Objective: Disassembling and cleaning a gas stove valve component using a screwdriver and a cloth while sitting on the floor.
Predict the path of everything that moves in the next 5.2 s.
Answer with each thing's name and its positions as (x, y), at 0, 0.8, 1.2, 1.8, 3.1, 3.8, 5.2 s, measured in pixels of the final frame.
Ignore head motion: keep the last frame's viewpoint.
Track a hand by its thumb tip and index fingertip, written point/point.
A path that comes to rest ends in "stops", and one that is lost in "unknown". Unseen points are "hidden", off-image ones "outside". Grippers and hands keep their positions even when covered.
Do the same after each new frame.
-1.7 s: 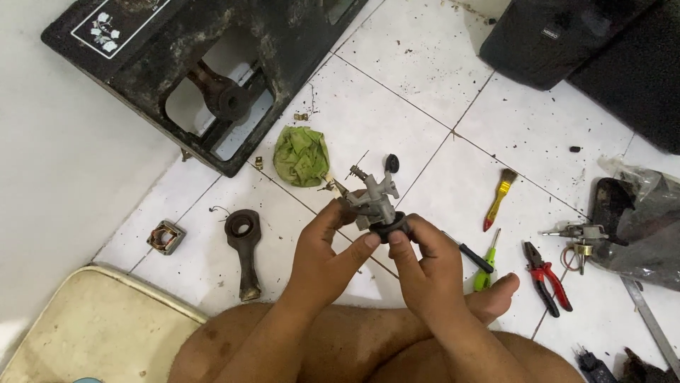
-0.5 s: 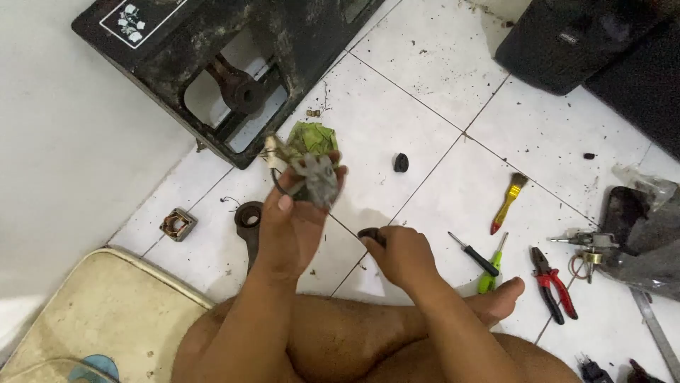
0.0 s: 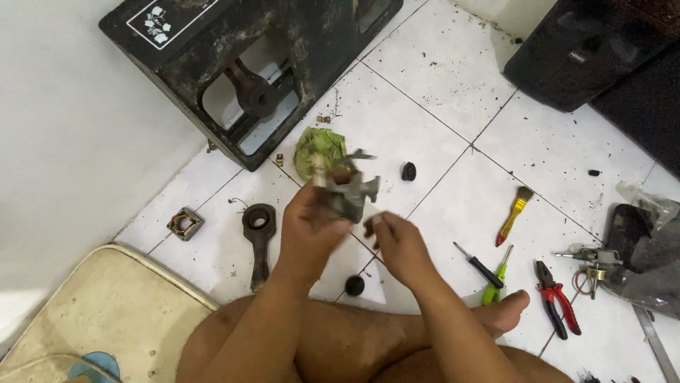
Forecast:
grey metal gas valve assembly: (347, 191) (370, 208) (322, 176) (327, 189) (346, 221) (335, 223) (340, 223)
small black screwdriver: (482, 268) (482, 268) (482, 268) (450, 212) (407, 263) (421, 248) (405, 259)
left hand: (358, 218)/(347, 178) (398, 227)/(358, 173) (336, 186)/(309, 154) (285, 176)/(336, 160) (348, 251)/(359, 200) (326, 247)/(349, 196) (353, 260)/(356, 206)
right hand: (378, 219)/(368, 231) (401, 214)/(381, 211) (518, 200)/(520, 202) (457, 221)/(461, 218) (421, 267)/(416, 303) (428, 260)/(408, 274) (400, 273)/(404, 289)

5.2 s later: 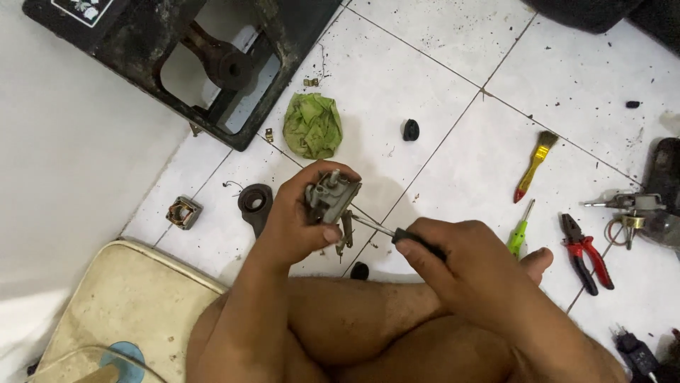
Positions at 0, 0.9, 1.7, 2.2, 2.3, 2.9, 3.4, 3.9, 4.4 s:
grey metal gas valve assembly: (333, 201) (362, 194) (372, 199) (377, 202) (377, 199) (356, 179) (338, 156) (328, 159) (329, 179)
small black screwdriver: (404, 237) (425, 229) (426, 232) (424, 235) (424, 230) (421, 203) (397, 179) stops
green screwdriver: (518, 235) (518, 235) (518, 235) (518, 235) (518, 235) (518, 235) (515, 217) (514, 208) (397, 244)
left hand: (347, 242)/(351, 179) (370, 203)/(378, 177) (379, 199)/(387, 184) (386, 206)/(392, 187) (386, 207)/(392, 187) (382, 179)/(367, 168) (360, 148)/(344, 134) (306, 148)/(338, 130) (307, 196)/(352, 149)
right hand: (405, 249)/(411, 264) (418, 236)/(436, 254) (421, 241)/(440, 247) (431, 232)/(426, 275) (432, 232)/(429, 268) (424, 211)/(439, 207) (479, 192)/(487, 185) (509, 197)/(533, 206) (458, 254)/(446, 238)

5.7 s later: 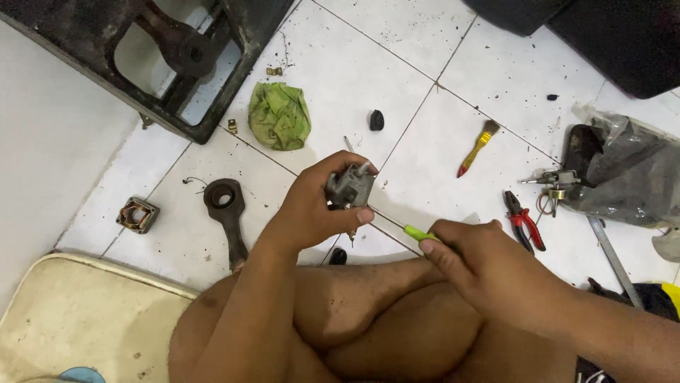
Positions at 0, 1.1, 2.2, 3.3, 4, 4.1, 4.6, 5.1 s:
grey metal gas valve assembly: (352, 187) (347, 179) (349, 179) (380, 205) (377, 208) (374, 206) (371, 207) (362, 205)
green screwdriver: (421, 236) (419, 218) (433, 224) (480, 246) (465, 249) (463, 249) (479, 249) (506, 228)
left hand: (369, 219)/(369, 174) (354, 190)/(363, 167) (368, 222)/(370, 161) (387, 234)/(399, 194) (385, 235)/(397, 194) (385, 234)/(396, 194) (382, 232)/(391, 191) (371, 225)/(376, 181)
right hand: (429, 250)/(434, 270) (423, 239)/(450, 232) (449, 245)/(431, 242) (475, 279)/(458, 265) (466, 267)/(474, 303) (463, 274)/(470, 304) (458, 283)/(452, 281) (458, 259)/(478, 249)

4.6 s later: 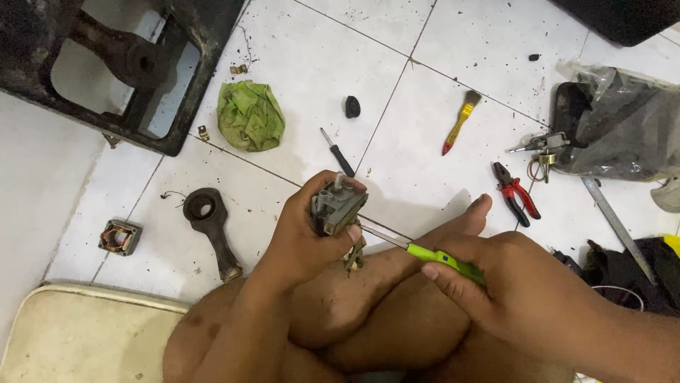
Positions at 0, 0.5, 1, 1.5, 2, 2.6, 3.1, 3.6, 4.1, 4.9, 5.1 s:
grey metal gas valve assembly: (338, 210) (329, 208) (333, 221) (354, 221) (339, 214) (229, 192) (224, 213) (223, 142) (130, 142) (202, 147) (229, 145)
small black screwdriver: (340, 157) (340, 157) (340, 157) (340, 157) (340, 157) (340, 157) (340, 157) (340, 157) (330, 158) (329, 143) (329, 143)
green screwdriver: (436, 257) (422, 245) (445, 266) (443, 265) (430, 247) (376, 187) (379, 213) (375, 130) (342, 176) (360, 134) (360, 155)
left hand: (353, 235)/(357, 190) (340, 228)/(341, 181) (356, 244)/(354, 192) (368, 249)/(371, 200) (359, 237)/(353, 188) (237, 226)/(252, 155) (254, 245)/(247, 171) (270, 162)/(210, 121) (158, 128)/(128, 108) (213, 162)/(213, 113) (248, 164)/(219, 108)
right hand: (436, 278)/(432, 275) (432, 254)/(451, 242) (459, 256)/(436, 275) (446, 286)/(453, 297) (432, 256)/(468, 240) (390, 217)/(385, 170) (395, 238)/(388, 193) (377, 157)/(377, 126) (348, 184)/(340, 173) (366, 150)/(362, 127) (366, 170)/(361, 145)

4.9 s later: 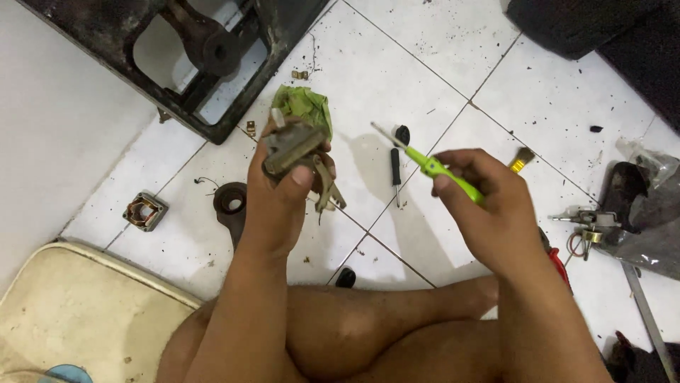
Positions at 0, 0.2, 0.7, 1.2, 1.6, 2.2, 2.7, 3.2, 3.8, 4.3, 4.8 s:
grey metal gas valve assembly: (295, 152) (314, 154) (299, 154) (309, 161) (310, 162) (310, 167) (324, 182) (323, 182) (331, 187) (452, 293) (450, 306)
green screwdriver: (433, 169) (433, 190) (419, 204) (420, 201) (420, 200) (413, 203) (418, 203) (428, 196) (435, 205) (544, 365) (553, 368)
left hand: (309, 171)/(306, 122) (331, 177)/(311, 118) (305, 173)/(298, 120) (327, 184)/(309, 128) (326, 182)/(308, 129) (329, 187)/(307, 134) (338, 206)/(337, 156) (337, 203)/(338, 157) (352, 219)/(345, 162) (465, 339)/(479, 275) (459, 340)/(480, 289)
right hand: (437, 186)/(437, 163) (437, 207)/(435, 181) (434, 221)/(427, 195) (436, 215)/(425, 198) (434, 212)/(423, 197) (438, 202)/(410, 198) (434, 209)/(422, 227) (426, 211)/(432, 190) (434, 224)/(439, 203) (566, 359)/(528, 380) outside/(529, 360)

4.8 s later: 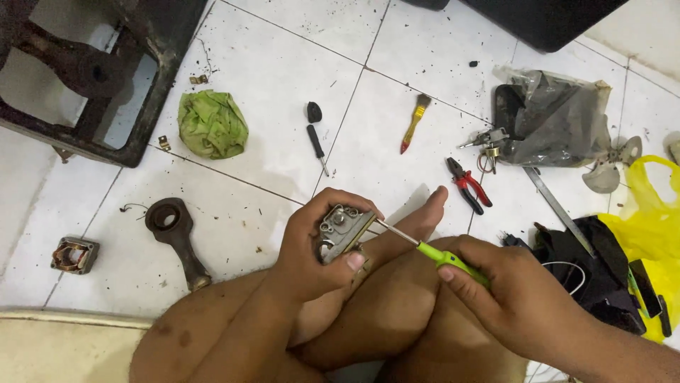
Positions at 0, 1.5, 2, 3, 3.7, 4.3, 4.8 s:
grey metal gas valve assembly: (343, 234) (277, 168) (297, 165) (313, 165) (294, 200) (292, 194) (302, 212)
green screwdriver: (447, 260) (327, 161) (340, 149) (356, 147) (335, 169) (336, 172) (331, 177)
left hand: (357, 259)/(364, 211) (278, 164)/(268, 150) (273, 164)/(284, 167) (319, 183)/(307, 166) (299, 178)/(267, 152) (332, 206)/(296, 151) (339, 241)/(315, 207)
right hand: (448, 277)/(431, 261) (322, 169)/(321, 177) (340, 144)/(334, 153) (338, 150)/(347, 164) (318, 181)/(333, 188) (319, 180)/(333, 191) (317, 187)/(331, 194)

